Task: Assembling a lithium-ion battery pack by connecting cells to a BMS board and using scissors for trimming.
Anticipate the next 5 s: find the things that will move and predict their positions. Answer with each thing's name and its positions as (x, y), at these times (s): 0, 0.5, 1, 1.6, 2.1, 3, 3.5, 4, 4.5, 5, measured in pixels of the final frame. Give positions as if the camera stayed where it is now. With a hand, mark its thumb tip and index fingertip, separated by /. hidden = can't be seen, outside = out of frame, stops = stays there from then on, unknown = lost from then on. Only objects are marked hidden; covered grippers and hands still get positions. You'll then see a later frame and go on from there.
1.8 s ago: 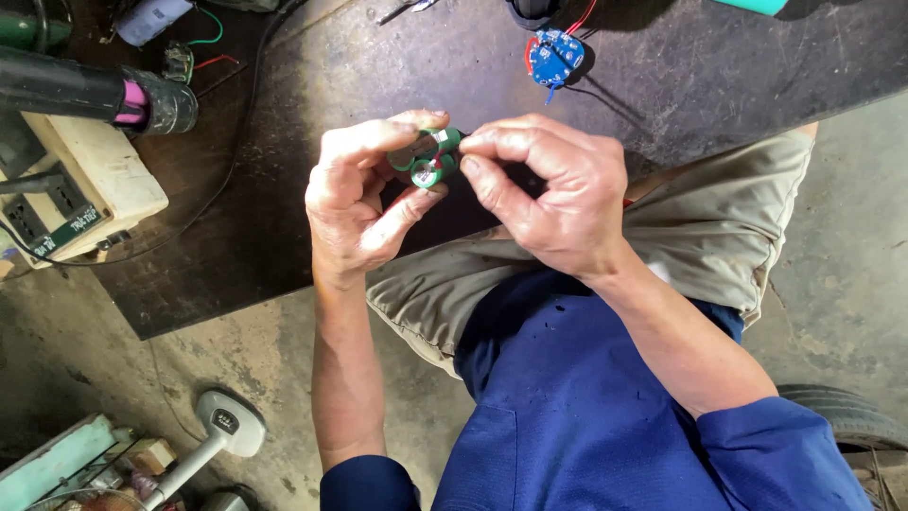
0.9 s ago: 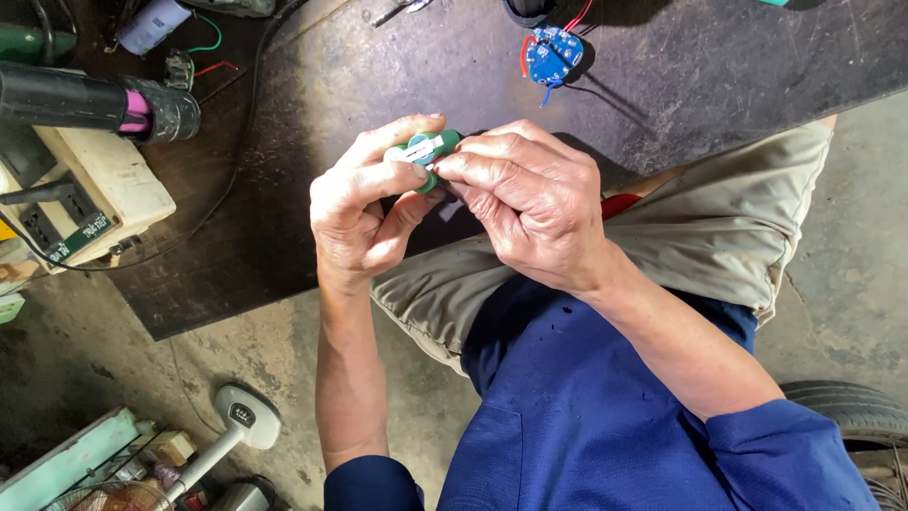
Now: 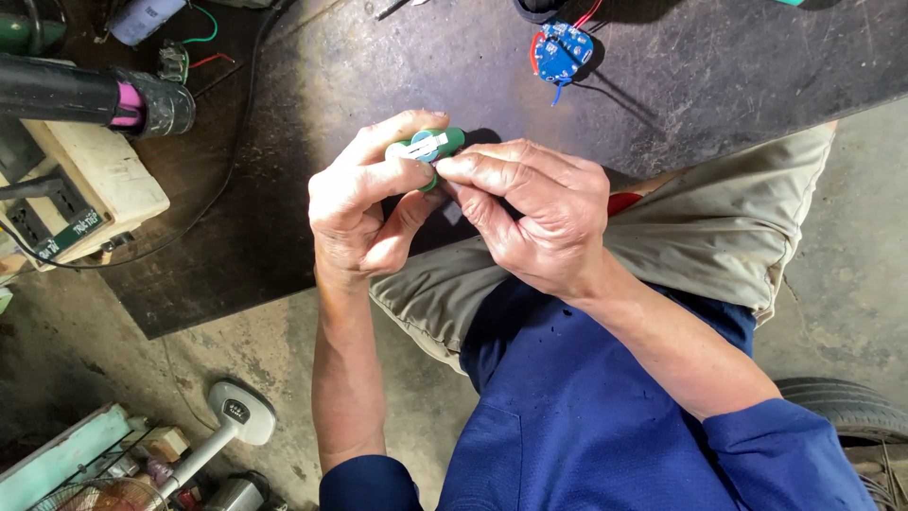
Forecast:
green three-cell battery pack: (426, 152) (422, 153) (432, 157) (425, 162) (422, 164) (423, 182) (424, 172) (425, 162) stops
left hand: (432, 187)/(428, 177) (428, 186)/(426, 175) (441, 189)/(408, 177) (439, 191)/(392, 149) (436, 188)/(391, 151) (447, 201)/(418, 176) (450, 197)/(419, 173) (443, 198)/(411, 129) (449, 197)/(425, 126) (443, 199)/(426, 128)
right hand: (450, 174)/(446, 164) (446, 165)/(440, 161) (477, 168)/(521, 142) (456, 181)/(498, 158) (450, 183)/(497, 167) (425, 141)/(437, 125) (477, 114)/(456, 126) (466, 171)/(457, 121) (474, 164)/(460, 119) (457, 167)/(453, 145)

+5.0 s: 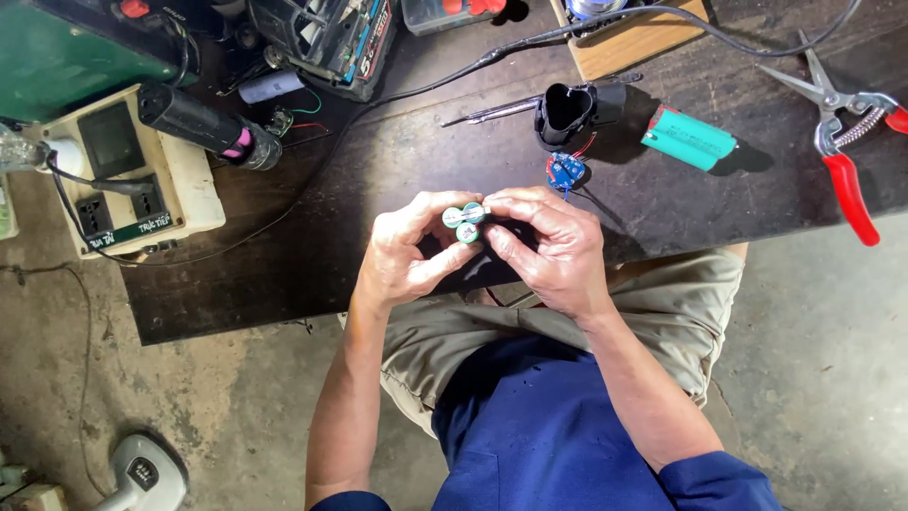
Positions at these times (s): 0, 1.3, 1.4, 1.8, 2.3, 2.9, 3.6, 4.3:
green three-cell battery pack: (465, 220) (456, 218) (459, 218) (457, 220) (457, 224) (445, 229) (454, 242) (451, 242)
left hand: (477, 245)/(475, 196) (473, 242)/(460, 195) (475, 242)/(459, 197) (473, 237)/(452, 204) (475, 240)/(451, 217) (470, 254)/(450, 206) (476, 253)/(456, 225) (470, 259)/(449, 219)
right hand: (488, 227)/(489, 211) (485, 221)/(488, 198) (485, 223)/(490, 197) (481, 232)/(504, 194) (466, 236)/(500, 208) (463, 240)/(471, 224) (470, 254)/(472, 239) (475, 246)/(496, 215)

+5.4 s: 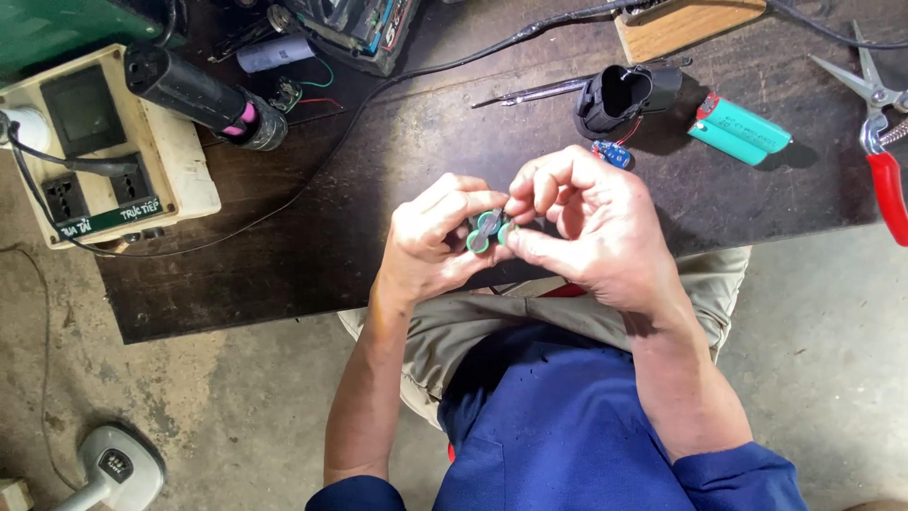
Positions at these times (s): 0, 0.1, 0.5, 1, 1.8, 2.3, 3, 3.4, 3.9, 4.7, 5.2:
teal battery pack with red end caps: (739, 131) (739, 131) (739, 131) (739, 131) (739, 131) (739, 131) (739, 131) (739, 131) (739, 131) (756, 161) (799, 191)
blue BMS circuit board with wires: (611, 155) (611, 155) (611, 155) (611, 155) (611, 155) (611, 155) (611, 155) (623, 167) (619, 182) stops
left hand: (518, 252)/(504, 202) (522, 253)/(505, 203) (529, 255)/(502, 215) (525, 259)/(506, 214) (502, 269)/(493, 212) (506, 268)/(495, 212) (518, 262)/(503, 213) (520, 262)/(503, 214) (511, 264)/(499, 214) stops
right hand: (509, 241)/(549, 214) (516, 226)/(547, 208) (510, 234)/(546, 200) (514, 218)/(541, 207) (515, 238)/(519, 228) (530, 239)/(526, 229) (643, 196)/(675, 181) (606, 173)/(633, 158) (713, 159)/(768, 120) (738, 170)/(766, 147) (803, 207)/(828, 179)

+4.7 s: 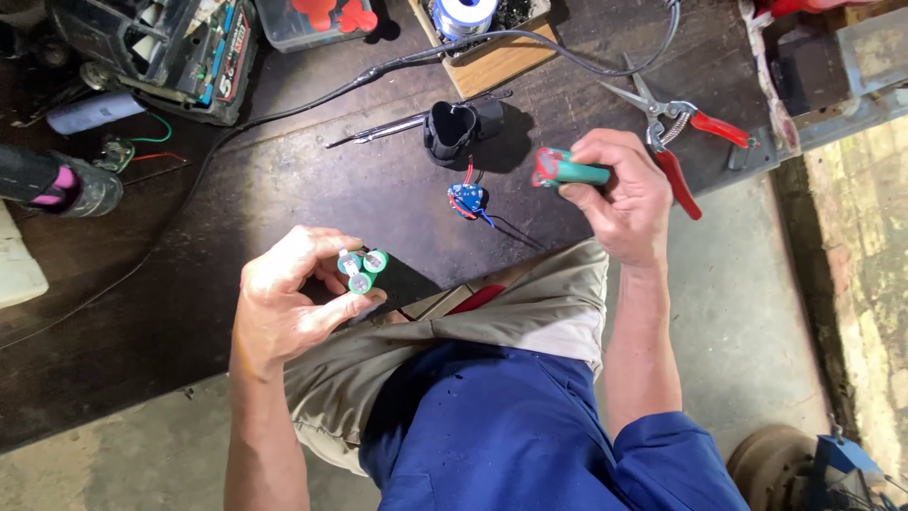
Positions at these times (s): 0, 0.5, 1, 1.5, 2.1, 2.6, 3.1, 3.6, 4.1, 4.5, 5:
teal battery pack with red end caps: (570, 169) (607, 189) (603, 191) (588, 163) (590, 165) (569, 161) (565, 167) stops
right hand: (554, 178)/(570, 157) (606, 201)/(620, 177) (602, 203)/(617, 178) (572, 170)/(606, 151) (579, 172)/(638, 115) (562, 174)/(603, 130) (576, 190)/(633, 150) (543, 172)/(570, 135) (536, 176)/(561, 148) (537, 233)/(537, 239) (382, 267)/(370, 248)

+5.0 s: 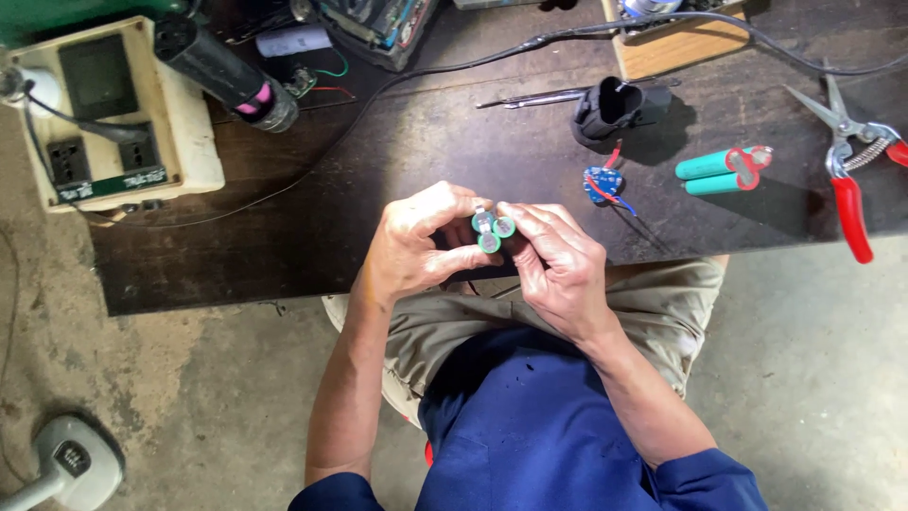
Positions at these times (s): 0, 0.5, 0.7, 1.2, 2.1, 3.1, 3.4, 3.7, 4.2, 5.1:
green three-cell battery pack: (491, 229) (495, 232) (495, 232) (492, 231) (491, 231) (494, 230) (493, 230) (496, 230) (493, 231) (509, 228)
left hand: (498, 254)/(492, 210) (503, 260)/(494, 208) (507, 258)/(496, 206) (500, 257)/(494, 210) (500, 259)/(495, 209) (505, 260)/(493, 207) (509, 257)/(496, 207) (517, 254)/(508, 210) (508, 260)/(497, 210) (510, 213)/(496, 246)
right hand: (509, 232)/(503, 211) (527, 231)/(514, 212) (523, 229)/(514, 210) (511, 232)/(502, 213) (507, 231)/(502, 214) (525, 227)/(514, 212) (527, 228)/(513, 210) (521, 234)/(511, 215) (512, 232)/(505, 216) (529, 232)/(516, 203)

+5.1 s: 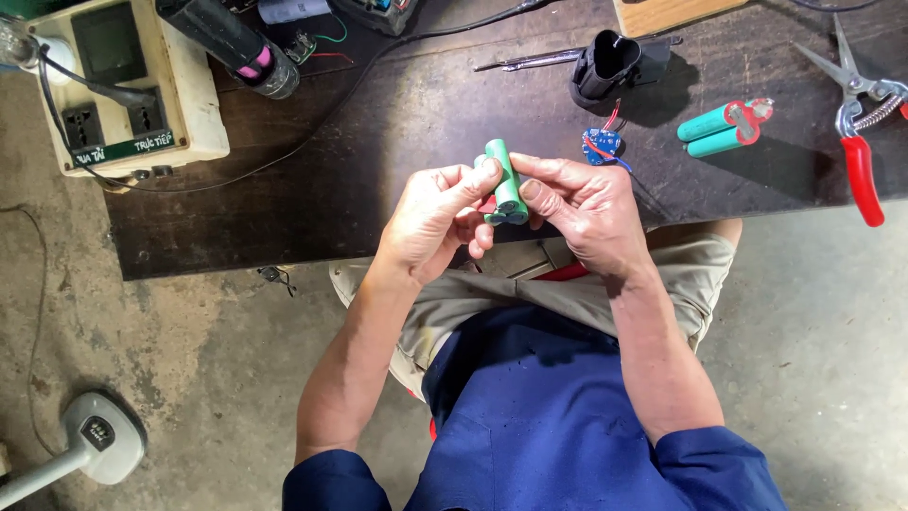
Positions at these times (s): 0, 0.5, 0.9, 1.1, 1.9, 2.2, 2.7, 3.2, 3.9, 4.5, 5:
green three-cell battery pack: (501, 183) (502, 180) (503, 176) (501, 180) (489, 175) (484, 177) (490, 173) (504, 153) (505, 175) stops
short thin red wire: hidden hidden hidden hidden hidden hidden (456, 194) (495, 182) (499, 209) (502, 230) (530, 223)
left hand: (500, 165)/(488, 201) (499, 162)/(489, 196) (480, 174)/(491, 192) (493, 205)/(496, 176) (469, 193)/(466, 159) (465, 196)/(459, 169) (455, 195)/(456, 192) (489, 185)/(487, 182) (490, 204)/(491, 201) (494, 232)/(496, 230) (488, 224)/(495, 204)
right hand: (521, 187)/(508, 158) (528, 182)/(511, 161) (520, 199)/(510, 157) (518, 204)/(515, 143) (515, 184)/(509, 131) (486, 202)/(496, 138) (494, 190)/(489, 133) (510, 172)/(506, 113) (521, 196)/(529, 155) (531, 222)/(537, 217) (531, 222)/(540, 219)

